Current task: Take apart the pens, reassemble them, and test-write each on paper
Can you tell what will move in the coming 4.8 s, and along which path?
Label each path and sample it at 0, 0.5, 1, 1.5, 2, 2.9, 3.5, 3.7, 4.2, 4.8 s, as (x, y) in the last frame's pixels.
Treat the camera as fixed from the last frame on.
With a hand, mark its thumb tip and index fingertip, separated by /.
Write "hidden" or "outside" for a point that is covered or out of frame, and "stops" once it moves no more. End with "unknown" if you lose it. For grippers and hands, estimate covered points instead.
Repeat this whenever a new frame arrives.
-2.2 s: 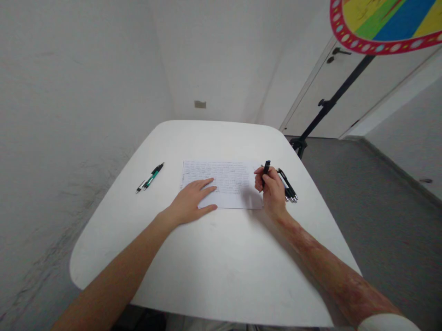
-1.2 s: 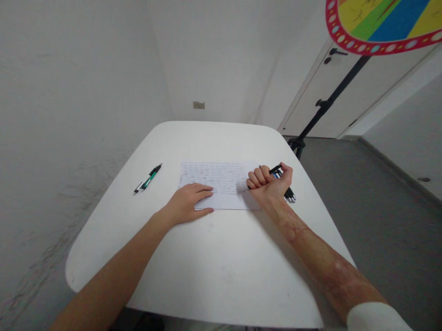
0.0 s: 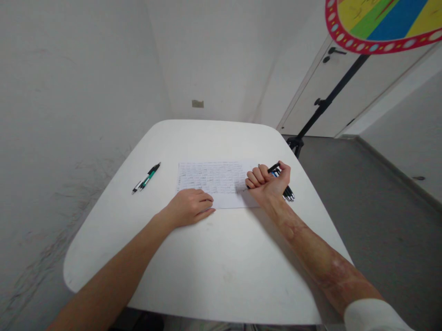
black click pen: (264, 175) (265, 186) (262, 189) (261, 193) (260, 194) (264, 194) (264, 193) (264, 193) (264, 193) (263, 189)
right hand: (282, 155)/(272, 179) (262, 168)/(256, 181) (245, 181)/(245, 186) (245, 191)/(251, 195) (246, 191)/(252, 195) (249, 190)/(255, 195) (250, 190)/(256, 195) (250, 189)/(257, 195) (250, 190)/(257, 196) (246, 181)/(247, 186)

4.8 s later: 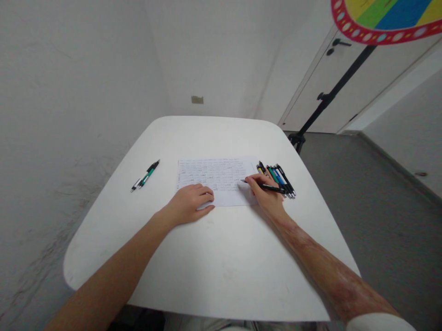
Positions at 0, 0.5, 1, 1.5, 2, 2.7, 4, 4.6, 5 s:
black click pen: (264, 187) (253, 181) (252, 182) (252, 183) (262, 168) (254, 175) (258, 178) stops
green pen with black grip: (149, 174) (149, 174) (149, 174) (149, 174) (149, 174) (149, 174) (153, 172) (219, 192) (220, 189)
left hand: (213, 206)/(213, 203) (213, 206)/(212, 203) (213, 205)/(212, 203) (213, 205)/(212, 203) (213, 206)/(212, 204) (212, 206)/(212, 203) (152, 178)/(149, 182) (211, 194)/(209, 194) (210, 193)/(210, 191)
right hand: (247, 179)/(247, 183) (253, 182)/(244, 167) (254, 183)/(243, 172) (261, 185)/(241, 173) (255, 174)/(249, 177) (256, 180)/(264, 185) (235, 196)/(242, 203) (233, 181)/(241, 195) (236, 184)/(241, 197)

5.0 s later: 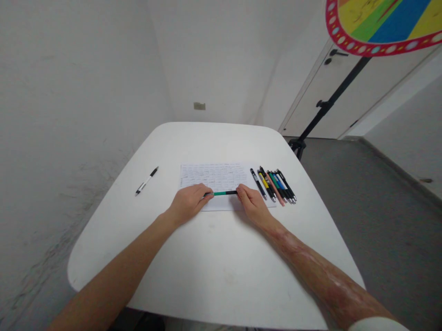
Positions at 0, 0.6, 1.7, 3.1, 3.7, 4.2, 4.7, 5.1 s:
green pen with black grip: (221, 193) (219, 196) (214, 199) (213, 197) (213, 196) (208, 198) (207, 200) (201, 195)
left hand: (211, 197)/(211, 195) (212, 199)/(209, 198) (216, 202)/(213, 200) (213, 199)/(209, 201) (213, 198)/(213, 197) (218, 202)/(205, 201) (216, 201)/(204, 204) (209, 196)/(198, 201)
right hand: (237, 188)/(242, 201) (234, 191)/(241, 202) (228, 199)/(227, 203) (228, 198)/(226, 195) (229, 198)/(227, 196) (224, 204)/(222, 201) (223, 204)/(221, 202) (227, 200)/(226, 196)

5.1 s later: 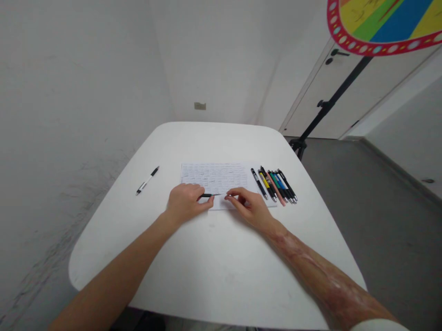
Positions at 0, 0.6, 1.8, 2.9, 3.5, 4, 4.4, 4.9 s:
thin ink refill: (215, 195) (208, 190) (222, 196) (233, 192) (232, 193) (225, 193) (225, 191) (212, 193)
silver pen tip cone: (228, 195) (235, 189) hidden (237, 191) stops
small pen spring: hidden hidden hidden hidden hidden hidden (239, 185) (226, 194)
left hand: (210, 195)/(199, 200) (205, 191)/(194, 198) (215, 198)/(203, 202) (200, 188)/(199, 182) (200, 189)/(198, 185) (214, 199)/(212, 201) (212, 198)/(208, 202) (209, 203)/(203, 209)
right hand: (227, 199)/(227, 196) (238, 191)/(233, 191) (233, 196)/(230, 198) (246, 185)/(246, 187) (242, 186)/(244, 188) (241, 185)/(242, 188) (243, 183)/(244, 185) (228, 196)/(227, 198)

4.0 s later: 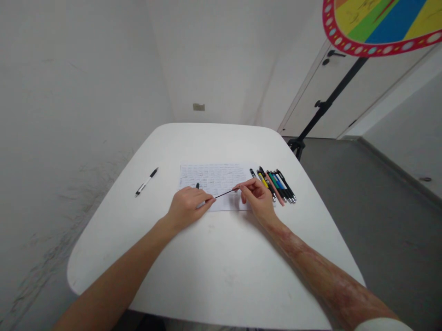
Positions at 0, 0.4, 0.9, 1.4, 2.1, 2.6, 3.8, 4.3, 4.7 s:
thin ink refill: (224, 194) (224, 192) (211, 194) (212, 194) (212, 194) (212, 194) (212, 194) (213, 191) (214, 190)
small pen spring: hidden (238, 185) (225, 195) stops
left hand: (214, 199)/(212, 202) (212, 199)/(208, 203) (208, 204)/(203, 210) (211, 206)/(203, 211) (189, 184)/(187, 184) (191, 186)/(189, 185) (203, 188)/(200, 188) (212, 195)/(208, 196) (213, 195)/(208, 196)
right hand: (240, 186)/(241, 188) (242, 184)/(243, 185) (227, 197)/(226, 199) (227, 199)/(225, 200) (243, 189)/(240, 189) (242, 189)/(240, 189) (227, 200)/(226, 194) (227, 198)/(225, 194) (226, 197)/(222, 195)

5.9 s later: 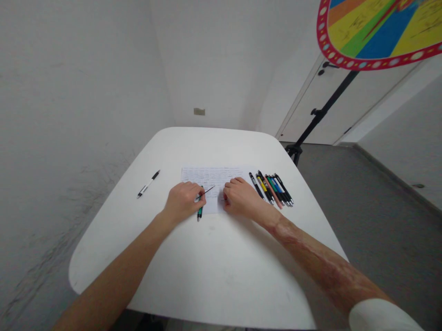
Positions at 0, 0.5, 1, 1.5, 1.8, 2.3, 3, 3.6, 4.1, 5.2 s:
green pen with black grip: (200, 210) (200, 210) (200, 210) (200, 210) (200, 210) (200, 210) (200, 210) (201, 201) (203, 197) (208, 197)
thin ink refill: (206, 192) (212, 198) (217, 200) (217, 199) (217, 200) (219, 199) (222, 199) (229, 187) (236, 188) (232, 192)
left hand: (201, 194)/(201, 195) (207, 199)/(207, 201) (210, 201)/(210, 203) (210, 200)/(209, 203) (211, 201)/(210, 203) (211, 200)/(211, 201) (213, 202)/(214, 202) (204, 194)/(196, 195) (206, 197)/(204, 197) (211, 198)/(209, 197)
right hand: (227, 200)/(227, 201) (234, 201)/(233, 202) (232, 201)/(231, 202) (233, 200)/(231, 201) (232, 200)/(230, 202) (232, 199)/(229, 201) (232, 200)/(231, 200) (243, 188)/(242, 190) (251, 184)/(249, 186) (244, 190)/(243, 193)

